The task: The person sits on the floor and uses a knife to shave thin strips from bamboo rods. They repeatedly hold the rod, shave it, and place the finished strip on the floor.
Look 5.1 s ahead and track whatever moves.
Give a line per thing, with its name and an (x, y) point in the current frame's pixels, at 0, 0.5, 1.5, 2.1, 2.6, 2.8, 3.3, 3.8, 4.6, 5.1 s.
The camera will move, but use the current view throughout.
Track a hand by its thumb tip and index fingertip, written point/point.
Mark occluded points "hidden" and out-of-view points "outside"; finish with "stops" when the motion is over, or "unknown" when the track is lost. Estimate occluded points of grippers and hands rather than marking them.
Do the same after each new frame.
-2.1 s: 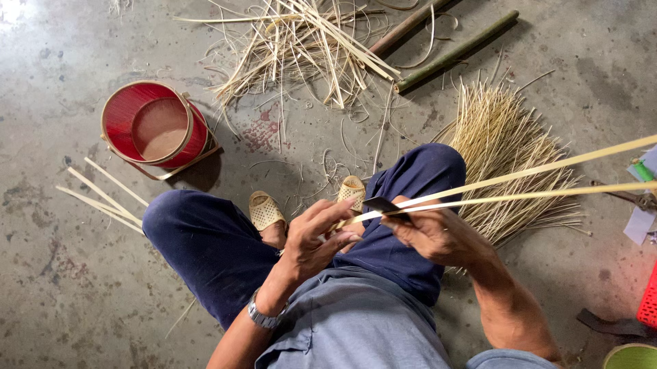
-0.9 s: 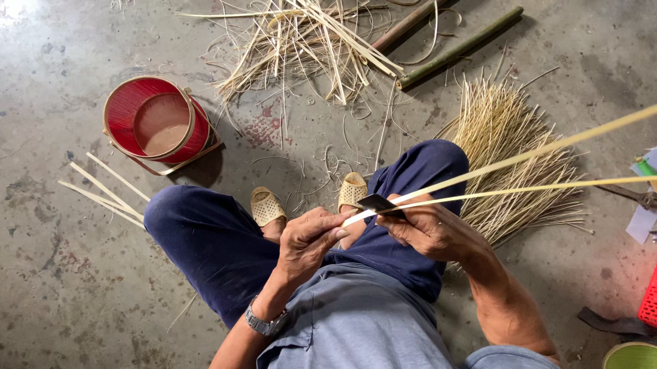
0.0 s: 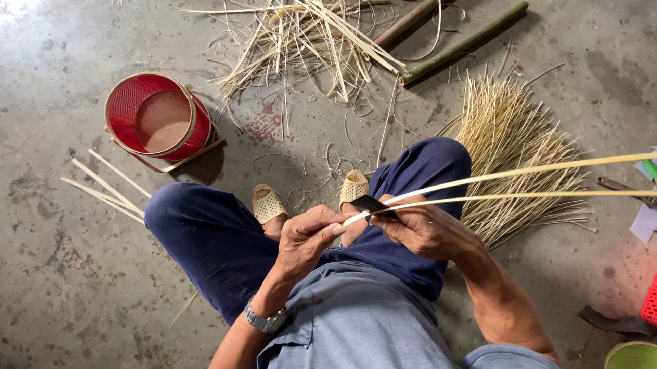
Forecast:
dark-bladed knife with wooden handle: (378, 208) (361, 214) (349, 247) (354, 250) (379, 260) (409, 214) (396, 214) (399, 238) (413, 268) (453, 220)
thin pale bamboo strip: (452, 192) (439, 199) (387, 183) (367, 163) (321, 118) (317, 119) (300, 107) (337, 203) (315, 210) (209, 102)
thin pale bamboo strip: hidden hidden hidden hidden hidden (313, 112) (325, 105) (299, 134) stops
left hand: (342, 230)/(348, 220) (343, 227)/(351, 225) (389, 200)/(405, 199) (364, 155)/(385, 172) (317, 104)/(341, 111) (320, 112)/(340, 115) (312, 132)/(321, 125) (278, 98)/(283, 102) (231, 140)/(247, 144) (160, 30)/(154, 4)
right hand: (375, 227)/(376, 226) (360, 230)/(353, 227) (357, 260)/(351, 254) (358, 267)/(363, 268) (376, 282)/(372, 283) (394, 208)/(384, 210) (372, 210)/(370, 212) (385, 253)/(392, 256) (398, 278)/(408, 271) (427, 215)/(426, 203)

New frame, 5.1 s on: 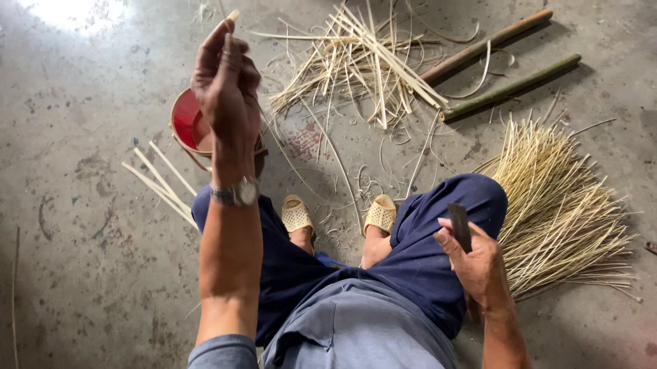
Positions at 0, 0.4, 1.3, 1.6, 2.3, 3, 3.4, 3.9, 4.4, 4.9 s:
dark-bladed knife with wooden handle: (464, 244) (483, 203) (422, 260) (418, 263) (413, 265) (413, 291) (412, 290) (419, 276) (412, 272) (430, 267)
thin pale bamboo strip: (257, 108) (375, 185) (352, 215) (352, 217) (351, 221) (353, 232) (353, 235) (368, 247) (377, 256) (377, 248)
left hand: (229, 45)/(228, 25) (394, 188)/(402, 173) (399, 261)/(404, 239) (396, 262)/(402, 242) (394, 262)/(401, 240) (390, 275)/(393, 261) (391, 277)/(393, 263) (387, 275)/(393, 241) (390, 266)/(389, 247) (376, 254)/(378, 239)
right hand: (439, 236)/(439, 225) (456, 201)/(448, 182) (415, 267)/(412, 257) (412, 271)/(405, 255) (413, 272)/(404, 257) (410, 291)/(408, 266) (416, 298)/(408, 272) (415, 284)/(414, 266) (407, 280)/(400, 261) (415, 269)/(412, 258)

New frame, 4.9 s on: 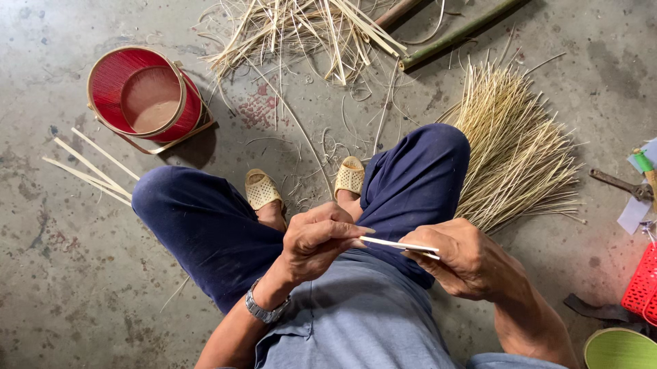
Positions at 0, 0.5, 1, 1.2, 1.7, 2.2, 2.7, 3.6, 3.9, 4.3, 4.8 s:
dark-bladed knife with wooden handle: (423, 253) (413, 248) (392, 241) (415, 236) (394, 234) (393, 231) (411, 216) (394, 223) (378, 223) (401, 217) (379, 223)
thin pale bamboo strip: (364, 239) (380, 241) (398, 239) (420, 233) (426, 232) (430, 231) (440, 216) (450, 220) (454, 209) (464, 206) (463, 215)
left hand: (364, 245)/(365, 231) (367, 259)/(372, 223) (376, 244)/(379, 229) (359, 245)/(365, 218) (377, 238)/(381, 223) (363, 238)/(366, 225) (354, 232)/(352, 218) (357, 233)/(354, 221) (371, 230)/(371, 219) (355, 232)/(354, 218) (368, 231)/(369, 217)
right hand: (407, 257)/(403, 246) (401, 254)/(403, 248) (389, 252)/(389, 244) (406, 242)/(398, 239) (392, 241)/(390, 236) (391, 240)/(389, 236) (409, 229)/(397, 224) (390, 236)/(385, 229) (385, 237)/(370, 227) (397, 230)/(384, 227) (383, 236)/(370, 227)

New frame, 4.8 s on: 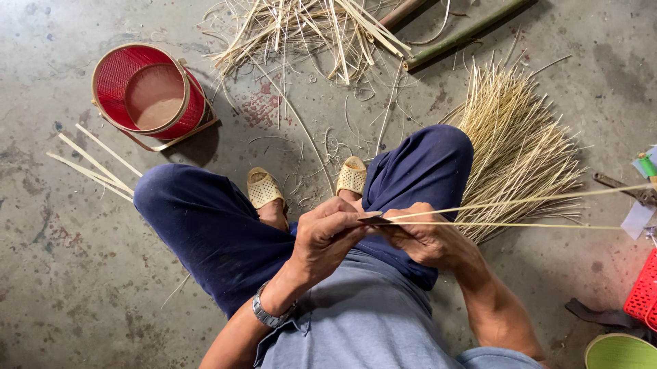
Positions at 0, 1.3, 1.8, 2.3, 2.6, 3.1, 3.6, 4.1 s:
dark-bladed knife with wooden handle: (382, 222) (379, 224) (370, 243) (364, 241) (391, 238) (416, 218) (495, 173) (474, 223)
thin pale bamboo strip: (467, 215) (458, 214) (408, 206) (387, 146) (350, 109) (412, 113) (517, 69) hidden
left hand: (371, 230)/(372, 216) (365, 238)/(364, 226) (411, 222)/(427, 215) (385, 156)/(401, 162) (347, 106)/(364, 108) (400, 111)/(412, 109) (376, 121)/(372, 118) (337, 158)/(335, 163)
right hand: (386, 235)/(373, 226) (378, 237)/(373, 231) (373, 253)/(354, 238) (371, 253)/(366, 256) (386, 260)/(380, 253) (390, 213)/(386, 211) (484, 144)/(482, 149) (482, 176)/(496, 193)

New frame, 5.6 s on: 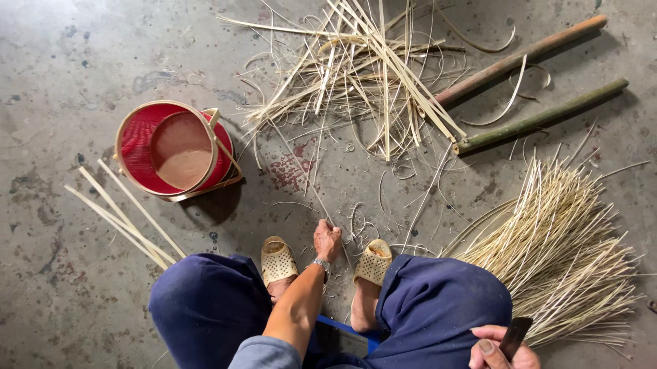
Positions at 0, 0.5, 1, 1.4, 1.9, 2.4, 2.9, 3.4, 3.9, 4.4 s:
dark-bladed knife with wooden handle: (512, 340) (493, 357) (438, 362) outside outside outside outside outside outside outside
thin pale bamboo strip: (323, 210) (339, 210) (348, 281) (306, 322) outside outside outside outside outside outside
left hand: (338, 222)/(331, 222) (358, 224)/(362, 219) (362, 286)/(369, 271) (107, 139)/(127, 119) outside outside outside outside outside outside
right hand: (480, 337)/(476, 327) (474, 334)/(461, 321) (409, 365)/(407, 358) outside outside outside outside outside outside outside

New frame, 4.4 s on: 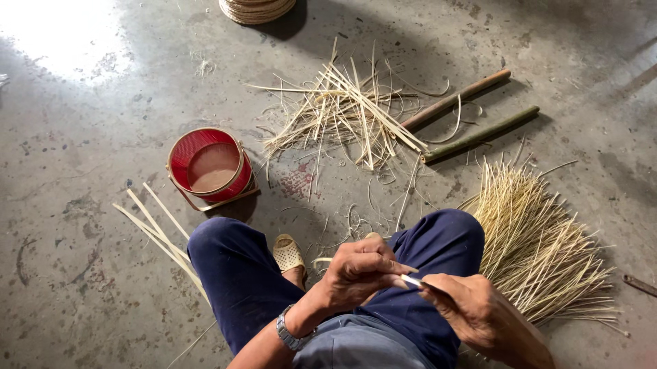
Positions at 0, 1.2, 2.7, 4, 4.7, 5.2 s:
dark-bladed knife with wooden handle: (429, 288) (414, 276) (398, 262) (416, 260) (399, 258) (411, 250)
thin pale bamboo strip: (354, 266) (373, 269) (429, 262) (456, 262) (456, 248) (469, 239)
left hand: (403, 286)/(409, 271) (395, 284)/(402, 264) (392, 273)/(394, 254) (370, 267)/(371, 255) (385, 268)/(384, 257) (372, 267)/(376, 258)
right hand: (424, 298)/(419, 285) (422, 290)/(416, 285) (404, 278)/(394, 268) (416, 274)/(409, 270) (400, 272)/(390, 268) (409, 264)/(404, 267)

